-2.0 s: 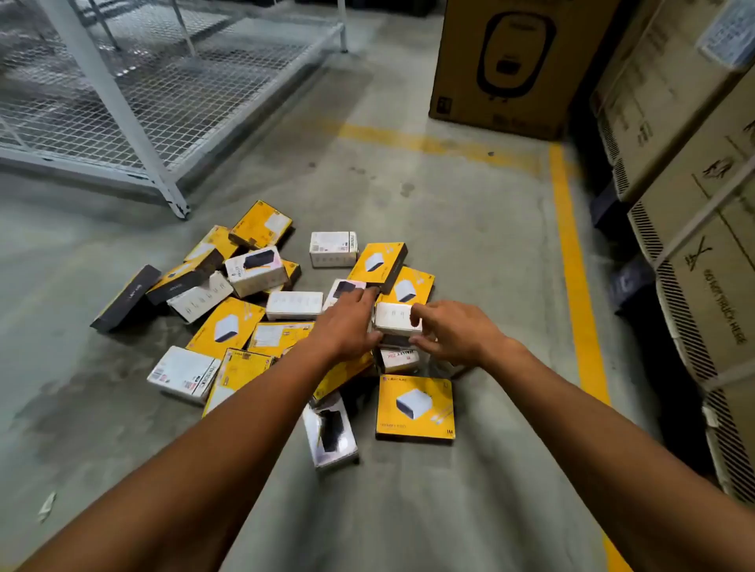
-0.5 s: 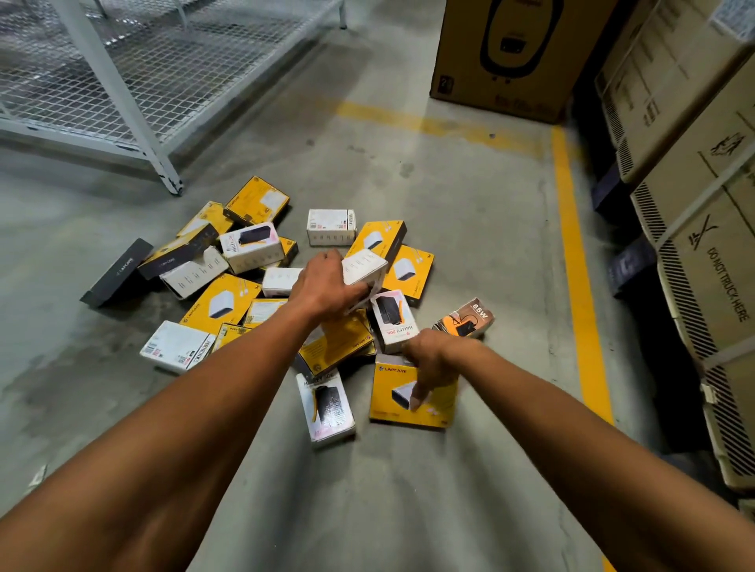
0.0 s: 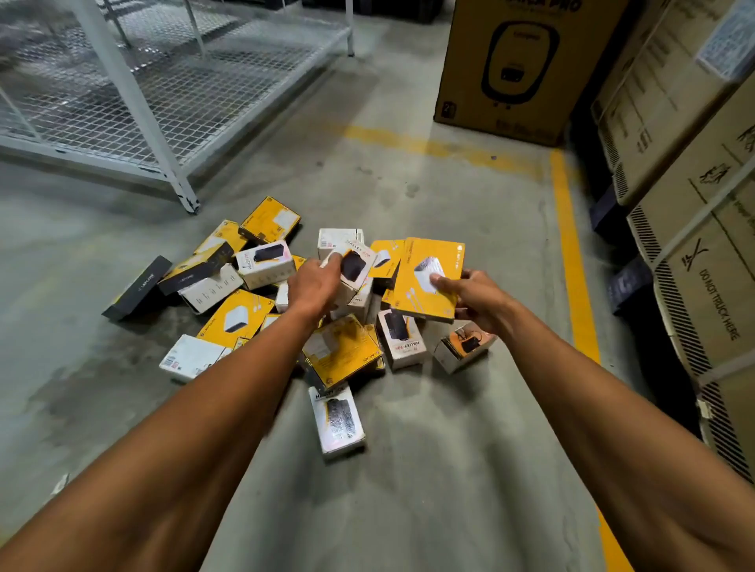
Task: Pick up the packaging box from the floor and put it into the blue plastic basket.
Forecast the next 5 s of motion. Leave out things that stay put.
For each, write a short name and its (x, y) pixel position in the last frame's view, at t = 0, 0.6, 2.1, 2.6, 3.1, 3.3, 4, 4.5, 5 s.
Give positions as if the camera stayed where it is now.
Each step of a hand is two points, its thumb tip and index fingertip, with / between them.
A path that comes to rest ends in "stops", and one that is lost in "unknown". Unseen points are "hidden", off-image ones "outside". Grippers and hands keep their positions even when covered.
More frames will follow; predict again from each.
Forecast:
white charger box: (350, 267) outside hidden hidden hidden hidden outside outside hidden
flat yellow charger box: (427, 278) (413, 63) hidden hidden hidden outside outside outside outside
left hand: (334, 254)/(332, 272) outside/(160, 15) unknown
right hand: (429, 282)/(435, 282) (425, 13)/(431, 59) unknown

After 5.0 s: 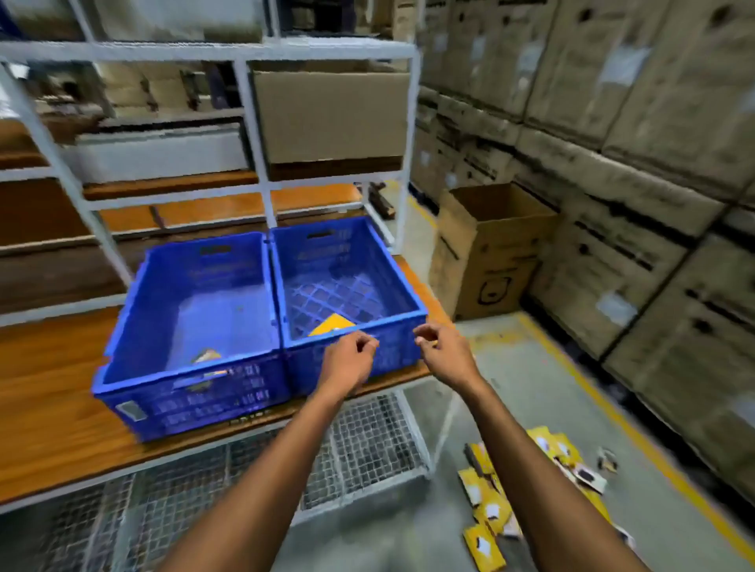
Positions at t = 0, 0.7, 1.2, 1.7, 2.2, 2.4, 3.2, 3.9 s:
left hand: (374, 345)/(377, 352) (635, 492)/(632, 496) outside outside outside outside (750, 433)/(733, 426) (654, 495)/(635, 486)
right hand: (418, 346)/(414, 340) (742, 532)/(729, 516) outside outside outside outside (754, 409)/(743, 404) (650, 463)/(640, 459)

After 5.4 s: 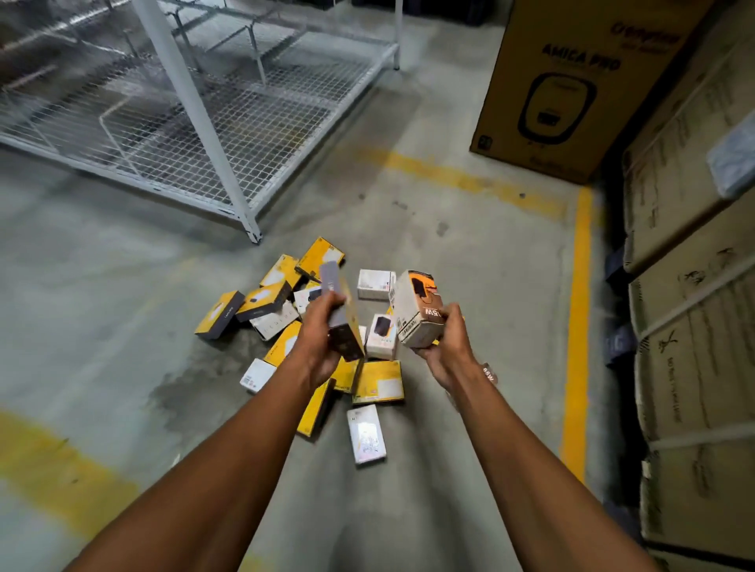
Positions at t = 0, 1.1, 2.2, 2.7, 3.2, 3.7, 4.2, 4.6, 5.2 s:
flat yellow charger box: (341, 311) hidden hidden hidden outside outside outside stops
white charger box: (419, 309) hidden hidden hidden outside outside outside outside outside

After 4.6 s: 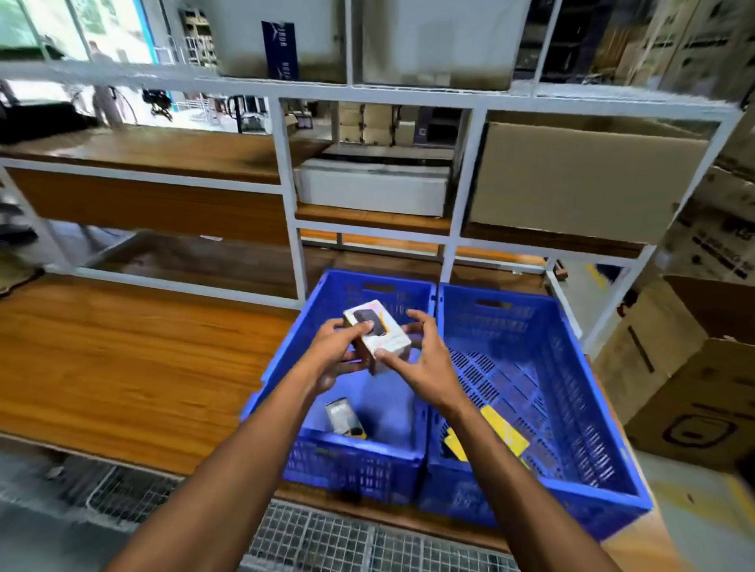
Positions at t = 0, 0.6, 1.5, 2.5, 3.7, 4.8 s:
white charger box: (376, 334) (384, 431) hidden hidden hidden hidden
left hand: (373, 327)/(361, 328) (360, 394)/(355, 400) outside outside outside outside
right hand: (379, 352)/(406, 317) (423, 384)/(429, 374) outside unknown

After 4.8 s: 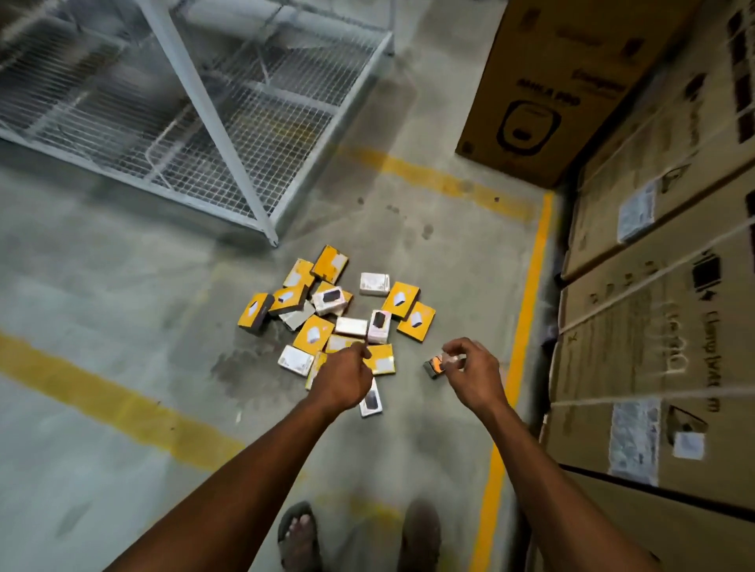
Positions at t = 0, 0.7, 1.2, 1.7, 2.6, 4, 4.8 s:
white charger box: (370, 400) (370, 400) (375, 402) (375, 349) outside hidden outside
white charger box with orange side: (438, 366) (438, 366) (427, 360) (411, 347) (209, 70) outside outside
left hand: (364, 367)/(368, 357) (381, 404)/(375, 376) (385, 411)/(383, 374) (373, 337)/(374, 341) unknown
right hand: (445, 362)/(444, 353) (432, 376)/(430, 358) (429, 367)/(428, 354) (414, 341)/(413, 337) outside unknown

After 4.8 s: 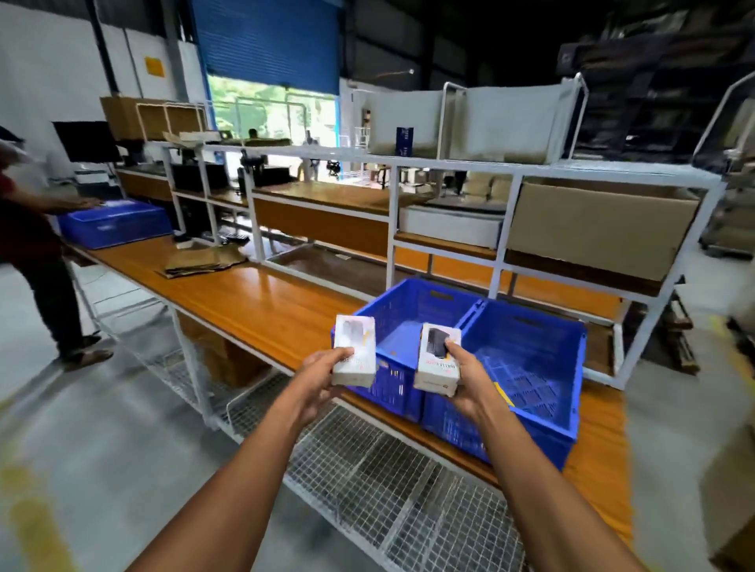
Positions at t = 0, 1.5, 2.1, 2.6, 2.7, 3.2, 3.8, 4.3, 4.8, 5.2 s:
white charger box: (354, 350) (371, 322) hidden hidden hidden hidden hidden hidden hidden hidden
white charger box with orange side: (438, 359) (390, 335) (390, 335) (390, 335) hidden hidden hidden hidden hidden hidden
left hand: (351, 354)/(348, 359) (374, 309)/(368, 312) (434, 403)/(429, 406) outside outside outside outside outside outside outside
right hand: (441, 343)/(433, 350) (411, 332)/(411, 341) (463, 428)/(463, 434) outside outside unknown

